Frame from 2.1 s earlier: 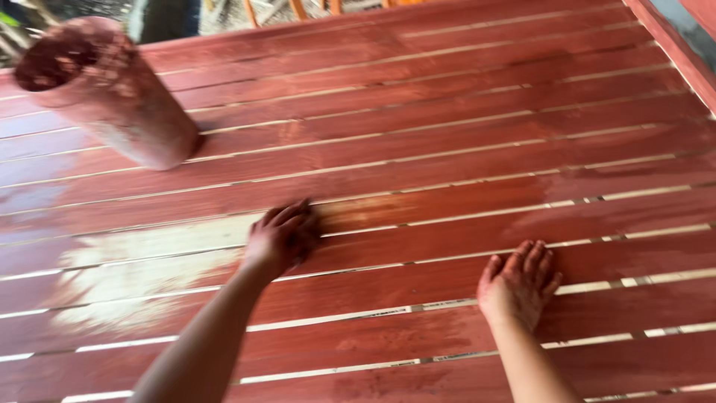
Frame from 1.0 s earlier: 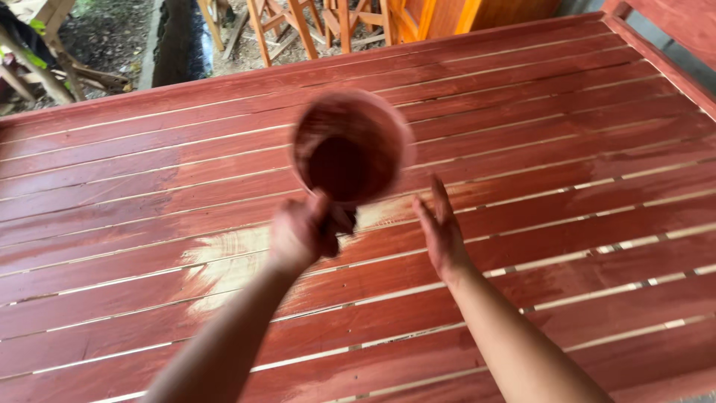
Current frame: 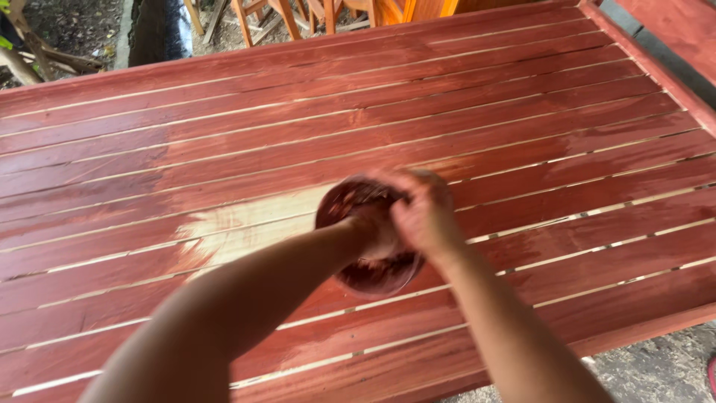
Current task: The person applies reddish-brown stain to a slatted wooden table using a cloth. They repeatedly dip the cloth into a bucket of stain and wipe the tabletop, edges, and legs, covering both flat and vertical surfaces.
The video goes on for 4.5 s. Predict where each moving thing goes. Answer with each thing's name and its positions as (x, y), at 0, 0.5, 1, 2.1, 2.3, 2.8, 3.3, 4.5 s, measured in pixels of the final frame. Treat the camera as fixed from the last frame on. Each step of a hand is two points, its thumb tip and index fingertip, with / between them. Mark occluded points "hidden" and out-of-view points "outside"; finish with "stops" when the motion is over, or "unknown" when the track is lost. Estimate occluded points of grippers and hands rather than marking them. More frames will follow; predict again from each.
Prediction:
stain-covered plastic bucket: (375, 233) (378, 233) (382, 214) (522, 163) (534, 161) (480, 202) stops
stain-soaked cloth: (384, 249) (387, 248) (390, 248) (312, 147) (295, 218) (309, 229) (381, 210) (371, 192)
left hand: (404, 238)/(422, 222) (436, 204)/(448, 201) (421, 199)/(436, 209) (298, 122)/(314, 120) (295, 190)/(291, 193) (326, 220)/(306, 205) (383, 212)/(389, 192) (384, 188)/(390, 180)
right hand: (397, 199)/(374, 171) (369, 218)/(350, 191) (396, 179)/(381, 154) (584, 154)/(579, 131) (618, 145)/(611, 128) (505, 241)/(505, 236) (424, 227)/(430, 213) (411, 231)/(428, 206)

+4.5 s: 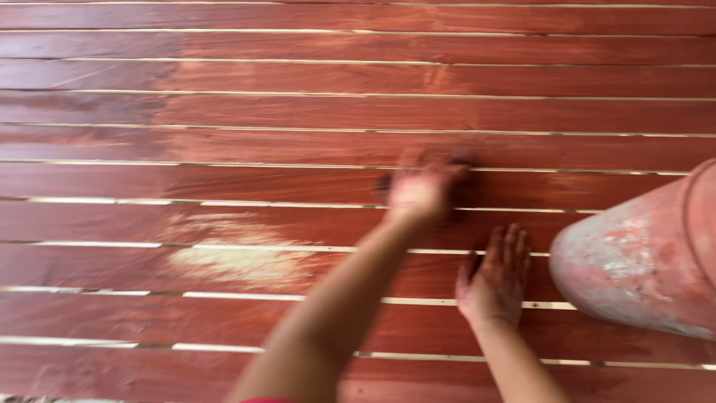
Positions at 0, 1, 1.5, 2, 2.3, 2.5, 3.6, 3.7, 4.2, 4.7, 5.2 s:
stain-covered plastic bucket: (647, 252) (647, 252) (647, 252) (647, 252) (647, 252) (647, 252) (647, 252) (647, 252) outside outside outside
stain-soaked cloth: (431, 181) (455, 217) (120, 224) (390, 256) (203, 266) (92, 240) (139, 256) (168, 253) (540, 275) (630, 304) (379, 308)
left hand: (451, 182)/(461, 172) (446, 236)/(465, 209) (118, 212)/(107, 201) (425, 282)/(442, 248) (198, 267)/(209, 233) (108, 237)/(80, 217) (156, 245)/(147, 226) (170, 241)/(169, 228) (536, 299)/(544, 271) (651, 325)/(669, 298) (379, 322)/(402, 301)
right hand: (470, 250)/(504, 223) (480, 248)/(505, 220) (481, 244)/(503, 217) (479, 244)/(502, 217) (479, 244)/(502, 217) (476, 242)/(500, 215) (559, 287)/(641, 309) (595, 296)/outside outside outside outside

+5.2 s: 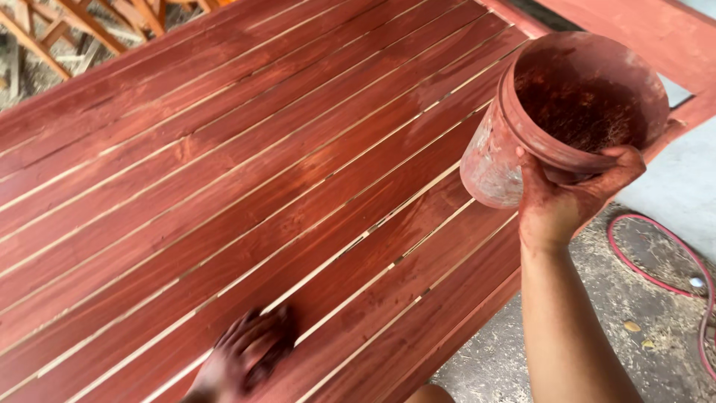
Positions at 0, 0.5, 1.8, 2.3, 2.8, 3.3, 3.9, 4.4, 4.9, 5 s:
stain-covered plastic bucket: (562, 121) (528, 99) (494, 133) (494, 133) (494, 133) hidden hidden hidden hidden hidden
stain-soaked cloth: (264, 339) (432, 194) (358, 139) (187, 273) (335, 208) outside outside outside outside outside
left hand: (274, 350)/(277, 320) (448, 205)/(444, 184) (362, 153)/(360, 130) (181, 257)/(191, 251) (322, 201)/(321, 185) outside/(165, 402) outside outside outside outside
right hand: (523, 152)/(600, 150) (511, 135)/(582, 112) (379, 192)/(384, 162) (374, 192)/(379, 161) (376, 175)/(379, 153) (178, 392)/(178, 380) outside outside outside outside

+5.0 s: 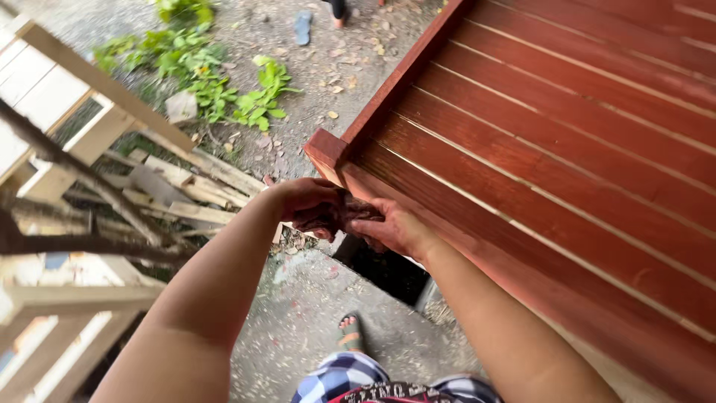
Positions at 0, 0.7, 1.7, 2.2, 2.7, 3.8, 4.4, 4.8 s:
stain-soaked cloth: (339, 216) (362, 239) (360, 219) (363, 226) (368, 210) (374, 224) (381, 228) (377, 251)
left hand: (341, 198)/(347, 203) (333, 208)/(336, 214) (354, 206)/(358, 218) (365, 217)/(370, 225) (366, 205)/(376, 209) (363, 228)/(374, 231) (377, 251)/(382, 255) (377, 260)/(381, 260)
right hand: (356, 228)/(356, 219) (399, 224)/(401, 236) (351, 194)/(383, 178) (365, 187)/(380, 177) (358, 174)/(366, 161) (335, 205)/(373, 193) (353, 215)/(369, 201) (370, 214)/(375, 203)

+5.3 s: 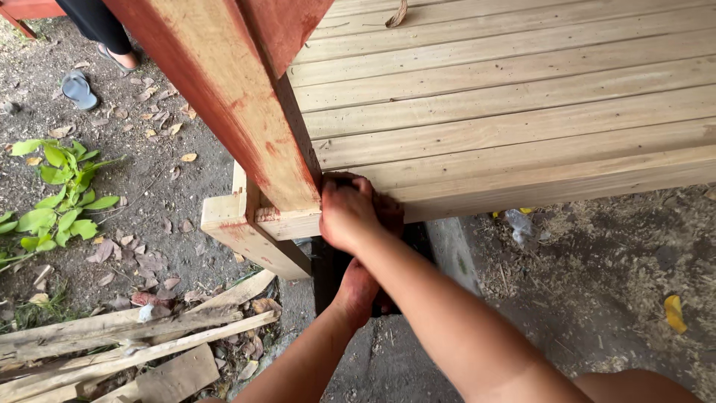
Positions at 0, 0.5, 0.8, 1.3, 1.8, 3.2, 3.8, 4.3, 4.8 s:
stain-soaked cloth: (380, 218) (315, 172) (306, 176) (325, 137) (276, 8) (278, 42) (282, 3) (314, 109) (316, 94)
left hand: (388, 251)/(395, 260) (331, 226)/(338, 226) (295, 183)/(305, 163) (323, 209)/(333, 204) (317, 147)/(327, 142) (265, 117)/(286, 92) (288, 124)/(303, 105) (328, 180)/(337, 174) (357, 172)/(364, 167)
right hand: (326, 211)/(327, 189) (285, 158)/(305, 93) (305, 75)/(322, 11) (279, 152)/(296, 112) outside outside outside (292, 105)/(296, 28) (322, 122)/(303, 89)

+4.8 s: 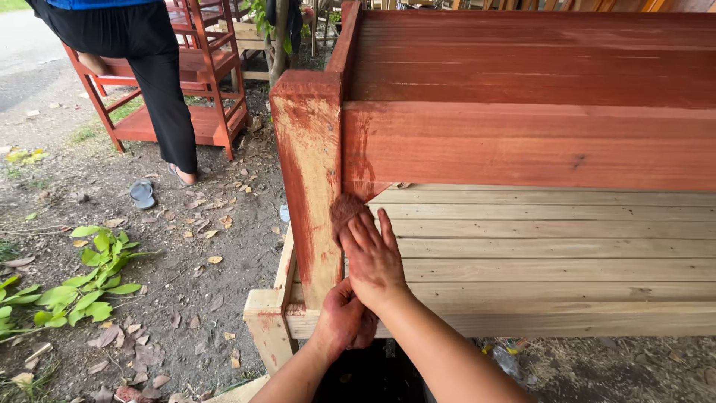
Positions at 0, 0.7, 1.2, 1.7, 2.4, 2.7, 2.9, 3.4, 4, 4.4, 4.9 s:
stain-soaked cloth: (350, 229) (378, 219) (391, 212) (376, 219) (359, 216) (363, 257) (356, 250) (348, 248) (344, 241) (354, 261) (367, 226)
left hand: (370, 289)/(376, 286) (366, 297)/(379, 276) (375, 296)/(386, 288) (378, 298)/(378, 301) (366, 298)/(373, 301) (364, 336)/(372, 330) (357, 325)/(363, 320) (358, 325)/(363, 327) (358, 324)/(361, 321) (344, 312)/(355, 302) (361, 317)/(373, 296)
right hand: (352, 248)/(343, 225) (376, 238)/(371, 207) (380, 238)/(379, 214) (364, 248)/(368, 214) (352, 243)/(349, 219) (363, 279)/(355, 243) (345, 261)/(361, 226) (334, 256)/(349, 217) (339, 252)/(345, 210) (340, 270)/(350, 230) (356, 228)/(381, 190)

